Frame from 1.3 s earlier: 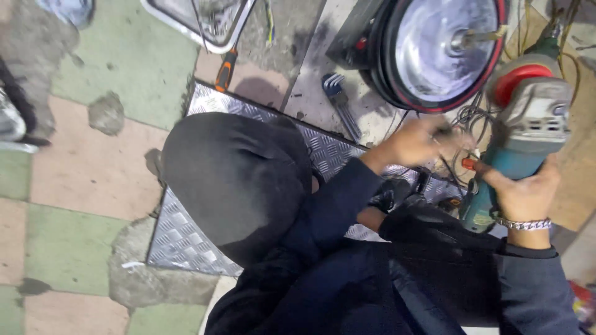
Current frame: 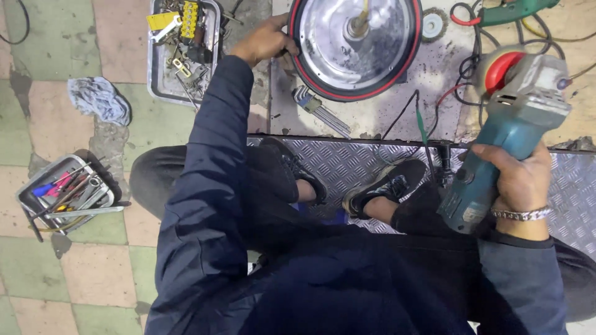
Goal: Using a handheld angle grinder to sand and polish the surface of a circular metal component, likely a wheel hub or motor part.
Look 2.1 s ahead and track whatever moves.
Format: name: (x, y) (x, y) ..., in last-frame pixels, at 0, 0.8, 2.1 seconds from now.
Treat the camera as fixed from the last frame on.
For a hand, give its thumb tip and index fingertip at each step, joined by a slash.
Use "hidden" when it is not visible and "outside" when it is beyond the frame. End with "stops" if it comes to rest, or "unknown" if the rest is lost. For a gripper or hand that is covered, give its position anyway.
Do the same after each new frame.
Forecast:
teal angle grinder with red disc: (510, 126) (403, 91) (423, 60)
round metal wheel hub with black and red rim: (356, 37) (348, 63) (348, 63)
left hand: (289, 51)/(301, 23) (381, 96)/(405, 83) (379, 73)/(418, 41)
right hand: (483, 152)/(502, 128) (412, 109)/(429, 75) (440, 73)/(444, 26)

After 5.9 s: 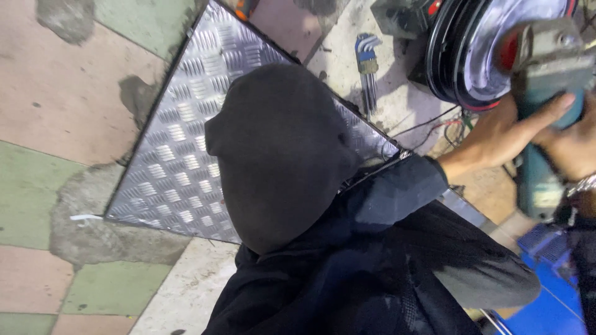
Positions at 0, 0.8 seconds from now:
teal angle grinder with red disc: (548, 104) (516, 96)
left hand: (557, 113)/(572, 93) (546, 92)/(537, 78)
right hand: (528, 126)/(575, 92) (498, 117)/(515, 92)

